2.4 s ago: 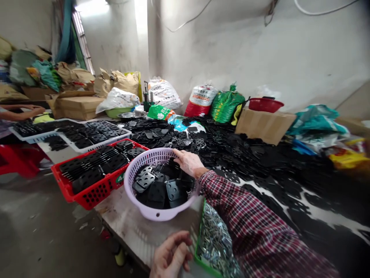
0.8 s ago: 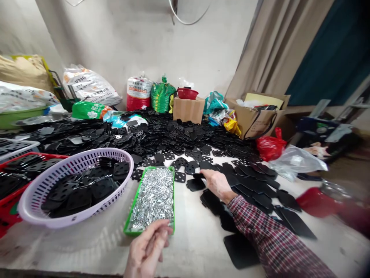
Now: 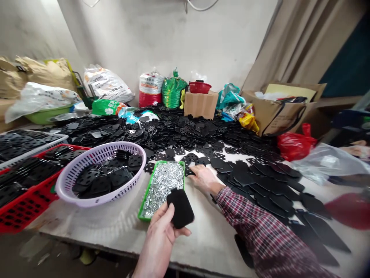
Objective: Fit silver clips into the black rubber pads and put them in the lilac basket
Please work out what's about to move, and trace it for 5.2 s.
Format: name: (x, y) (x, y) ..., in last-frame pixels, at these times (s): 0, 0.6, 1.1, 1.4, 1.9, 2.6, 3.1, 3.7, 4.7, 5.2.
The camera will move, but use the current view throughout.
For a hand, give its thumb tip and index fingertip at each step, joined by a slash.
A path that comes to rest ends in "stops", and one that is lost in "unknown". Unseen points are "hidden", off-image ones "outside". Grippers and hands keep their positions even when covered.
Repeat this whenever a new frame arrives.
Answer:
solid black rubber pad: (180, 208) (170, 204) (176, 204) (179, 212) (176, 216) (142, 209) (150, 213) (151, 214) (162, 213) (168, 215)
perforated black plate: (190, 171) (197, 178) (183, 207) (180, 209) (176, 214) (141, 208) (148, 212) (150, 212) (162, 211) (167, 213)
small silver clip: hidden hidden hidden hidden hidden hidden hidden (165, 195) (172, 191) (173, 196)
left hand: (177, 204)/(177, 200) (166, 201)/(166, 198) (180, 205)/(178, 196) (174, 209)/(170, 204) (181, 210)/(178, 205) (143, 204)/(145, 199) (150, 202)/(154, 201) (152, 206)/(154, 204) (166, 206)/(166, 203) (172, 211)/(171, 203)
right hand: (191, 175)/(190, 173) (200, 174)/(195, 171) (190, 202)/(192, 205) (189, 202)/(188, 201) (185, 209)/(179, 200) (171, 199)/(168, 206) (169, 201)/(168, 208) (167, 193)/(164, 200) (174, 193)/(171, 192) (175, 196)/(175, 196)

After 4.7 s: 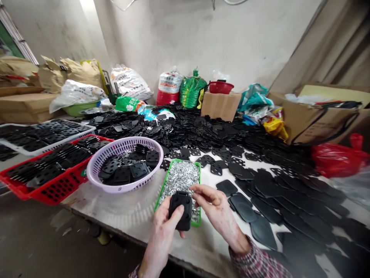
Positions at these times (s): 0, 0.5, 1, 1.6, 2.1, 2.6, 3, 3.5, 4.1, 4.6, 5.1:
solid black rubber pad: (180, 211) (185, 213) (186, 213) (187, 214) (182, 232) (158, 218) (158, 215) (162, 218) (176, 217) (179, 216) (174, 210)
perforated black plate: (180, 208) (185, 212) (185, 211) (187, 212) (181, 227) (157, 215) (158, 213) (162, 215) (176, 213) (178, 214) hidden
small silver clip: (191, 190) (192, 195) (192, 197) (194, 200) hidden hidden hidden hidden hidden hidden hidden
small silver clip: hidden hidden hidden hidden hidden hidden hidden (181, 190) (179, 198) (183, 195) hidden
left hand: (184, 204)/(183, 201) (190, 210)/(188, 202) (189, 208)/(188, 199) (191, 212)/(186, 201) (171, 220)/(174, 212) (150, 207)/(155, 197) (151, 204)/(156, 196) (150, 203)/(163, 198) (182, 210)/(174, 193) (186, 213)/(175, 194) (181, 211)/(170, 190)
right hand: (193, 192)/(189, 191) (195, 196)/(193, 195) (196, 196)/(192, 197) (197, 199)/(195, 205) (190, 210)/(182, 198) (191, 193)/(186, 199) (184, 197)/(182, 203) (184, 192)/(179, 194) (183, 195)/(181, 193) (191, 200)/(187, 192) (186, 202)/(184, 191)

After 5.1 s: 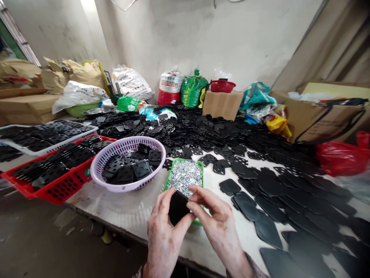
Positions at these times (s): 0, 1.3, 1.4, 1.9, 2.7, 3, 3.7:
solid black rubber pad: (179, 208) (156, 213) (154, 206) (132, 193) (105, 179) (120, 148) (124, 145)
perforated black plate: hidden (157, 209) (155, 202) (133, 190) (107, 175) (121, 147) (125, 144)
left hand: (185, 210)/(174, 189) (147, 198)/(157, 194) (147, 199)/(151, 190) (125, 190)/(129, 181) (93, 179)/(103, 174) (92, 193)/(93, 188) (98, 193)/(96, 189)
right hand: (190, 200)/(188, 190) (161, 197)/(156, 197) (161, 192)/(156, 193) (139, 180)/(132, 177) (117, 162)/(109, 168) (129, 146)/(125, 146) (132, 143)/(134, 144)

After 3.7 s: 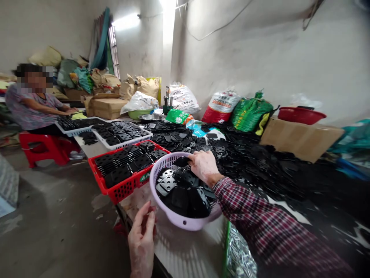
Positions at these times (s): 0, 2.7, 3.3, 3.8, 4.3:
perforated black plate: hidden hidden (307, 237) (320, 263) outside
left hand: (153, 212)/(149, 203) outside outside outside outside
right hand: (191, 162)/(191, 163) outside (303, 241)/(307, 236) outside/(312, 243) outside

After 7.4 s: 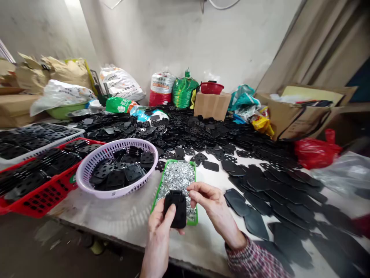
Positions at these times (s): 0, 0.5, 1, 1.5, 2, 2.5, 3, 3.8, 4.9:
solid black rubber pad: (175, 210) (179, 213) (183, 218) (188, 220) (189, 218) (177, 230) (158, 219) (167, 205) (178, 204)
perforated black plate: (175, 208) (179, 211) (183, 215) (188, 218) (189, 215) (176, 225) (158, 215) hidden hidden
small silver clip: (187, 191) (192, 197) (195, 198) (201, 204) (195, 197) hidden hidden hidden hidden
left hand: (176, 204)/(176, 198) (178, 206)/(180, 202) (184, 211)/(183, 202) (187, 213)/(186, 202) (180, 210)/(187, 204) (166, 231)/(171, 214) (149, 219)/(152, 198) (176, 206)/(165, 186) (185, 208)/(174, 185)
right hand: (189, 191)/(187, 190) (195, 196)/(194, 194) (197, 200)/(195, 196) (205, 203)/(196, 188) (197, 193)/(197, 198) (180, 213)/(174, 197) (178, 197)/(178, 203) (183, 188)/(182, 185) (190, 193)/(189, 193)

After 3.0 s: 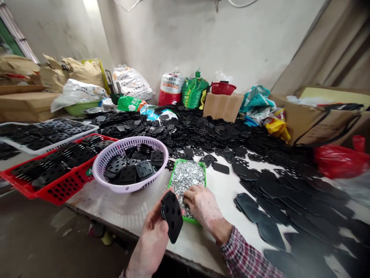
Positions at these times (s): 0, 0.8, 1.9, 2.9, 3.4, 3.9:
solid black rubber pad: (172, 217) (179, 204) (190, 204) (168, 221) (141, 177) (123, 166)
perforated black plate: (172, 213) hidden hidden (169, 217) (144, 175) (126, 163)
left hand: (163, 216)/(165, 196) (189, 206)/(177, 185) (197, 208)/(186, 185) (161, 241)/(171, 199) (135, 195)/(145, 186) (120, 196)/(112, 184)
right hand: (187, 197)/(187, 203) (196, 188)/(193, 186) (204, 194)/(203, 193) (170, 211)/(162, 212) (150, 167)/(148, 165) (133, 159)/(136, 155)

